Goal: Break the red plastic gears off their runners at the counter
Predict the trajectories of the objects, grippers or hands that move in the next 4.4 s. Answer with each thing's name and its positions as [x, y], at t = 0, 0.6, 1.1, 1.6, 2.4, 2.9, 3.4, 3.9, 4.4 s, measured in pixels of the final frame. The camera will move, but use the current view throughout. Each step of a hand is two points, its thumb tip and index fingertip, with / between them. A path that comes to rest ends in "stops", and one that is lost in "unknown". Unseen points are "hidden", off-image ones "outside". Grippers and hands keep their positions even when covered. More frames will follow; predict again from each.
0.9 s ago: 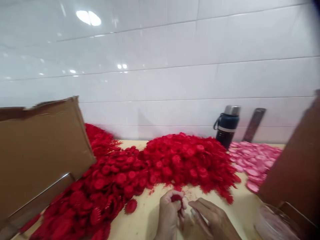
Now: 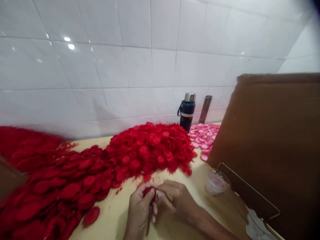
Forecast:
stack of red gear-shaped pieces: [150, 192] [162, 194] [161, 193] [157, 190] [160, 192] [155, 187] [160, 192] [158, 187] [156, 193]
left hand: [157, 187]/[155, 190] [159, 186]/[164, 191] [161, 187]/[164, 194] [153, 185]/[155, 191] [159, 189]/[163, 192] [155, 186]/[158, 192] [155, 188]/[160, 193] [153, 187]/[158, 187] [159, 189]/[160, 186]
right hand: [159, 193]/[159, 201] [158, 198]/[163, 191] [164, 184]/[168, 195] [171, 176]/[172, 184] [162, 187]/[163, 194] [168, 180]/[165, 172] [165, 184]/[159, 185] [164, 182]/[159, 182] [163, 185]/[160, 188]

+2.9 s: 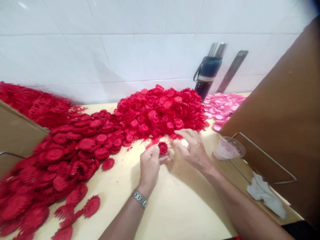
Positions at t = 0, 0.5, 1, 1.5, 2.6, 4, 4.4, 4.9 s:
stack of red gear-shaped pieces: [162, 148] [166, 152] [165, 148] [163, 152] [157, 152] [154, 154] [164, 152] [167, 154]
left hand: [162, 147]/[165, 152] [162, 149]/[167, 153] [161, 147]/[165, 148] [166, 150]/[167, 147] [165, 150]/[164, 150] [156, 142]/[159, 140] [167, 151]/[169, 147] [168, 151]/[171, 146]
right hand: [176, 143]/[173, 136] [172, 146]/[166, 147] [172, 145]/[166, 144] [171, 146]/[167, 149] [169, 146]/[171, 149] [178, 138]/[173, 138] [164, 156]/[165, 147] [172, 146]/[170, 151]

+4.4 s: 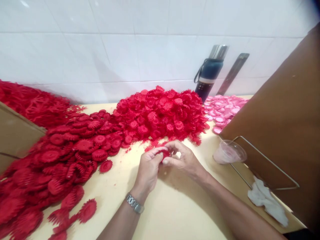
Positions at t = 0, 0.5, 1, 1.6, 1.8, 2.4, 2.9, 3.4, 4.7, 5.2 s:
right hand: [164, 159]/[165, 150] [172, 149]/[170, 154] [168, 152]/[168, 147] [174, 147]/[169, 153] [184, 141]/[178, 143] [168, 151]/[167, 156] [175, 145]/[172, 140] [171, 149]/[166, 152] [168, 153]/[167, 155] [186, 141]/[178, 143]

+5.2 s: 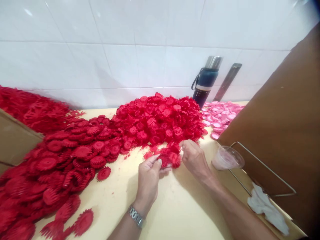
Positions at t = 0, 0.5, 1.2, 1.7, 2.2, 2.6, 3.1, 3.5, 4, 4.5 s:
stack of red gear-shaped pieces: [163, 161] [162, 159] [170, 161] [168, 163] [165, 163] [172, 162] [169, 162] [164, 162] [161, 161] [160, 162]
left hand: [167, 159]/[168, 158] [163, 158]/[165, 156] [169, 160]/[173, 163] [168, 161]/[171, 161] [165, 159]/[167, 159] [171, 163]/[174, 160] [169, 162]/[171, 162] [166, 160]/[168, 160] [165, 159]/[165, 161] [165, 158]/[164, 166]
right hand: [185, 147]/[178, 149] [169, 158]/[167, 163] [165, 162]/[166, 161] [173, 156]/[174, 165] [182, 150]/[175, 145] [167, 160]/[167, 162] [178, 154]/[172, 155] [181, 150]/[175, 145] [169, 159]/[168, 166] [170, 160]/[167, 166]

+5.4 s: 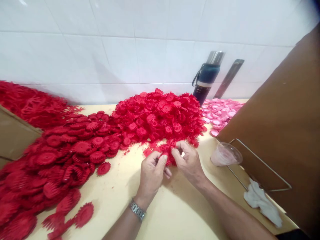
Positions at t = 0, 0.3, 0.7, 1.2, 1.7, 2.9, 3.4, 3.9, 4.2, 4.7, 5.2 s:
left hand: [168, 155]/[165, 164] [167, 155]/[166, 161] [166, 154]/[168, 155] [167, 157]/[171, 157] [167, 155]/[169, 158] [165, 154]/[169, 157] [167, 156]/[173, 157] [166, 158]/[168, 163] [166, 155]/[166, 163] [167, 157]/[166, 165] [162, 154]/[166, 159]
right hand: [176, 148]/[176, 153] [183, 143]/[178, 144] [166, 157]/[168, 153] [171, 153]/[169, 157] [182, 144]/[177, 142] [176, 148]/[171, 141] [167, 156]/[164, 158] [170, 154]/[164, 158] [169, 154]/[164, 153] [175, 147]/[173, 153] [183, 143]/[176, 142]

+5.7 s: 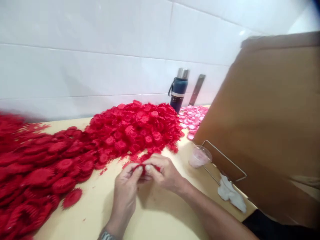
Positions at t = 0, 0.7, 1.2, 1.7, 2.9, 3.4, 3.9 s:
stack of red gear-shaped pieces: [142, 170] [140, 174] [143, 180] [137, 176] hidden hidden hidden
left hand: [146, 167]/[144, 166] [144, 168]/[142, 165] [142, 166]/[145, 168] [136, 166]/[139, 169] [91, 169]/[112, 146] unknown
right hand: [147, 166]/[142, 169] [199, 163]/[197, 165] [145, 189]/[139, 175] [142, 207]/[131, 192] [97, 163]/[108, 142] [88, 181]/[103, 149] [84, 184]/[92, 155]

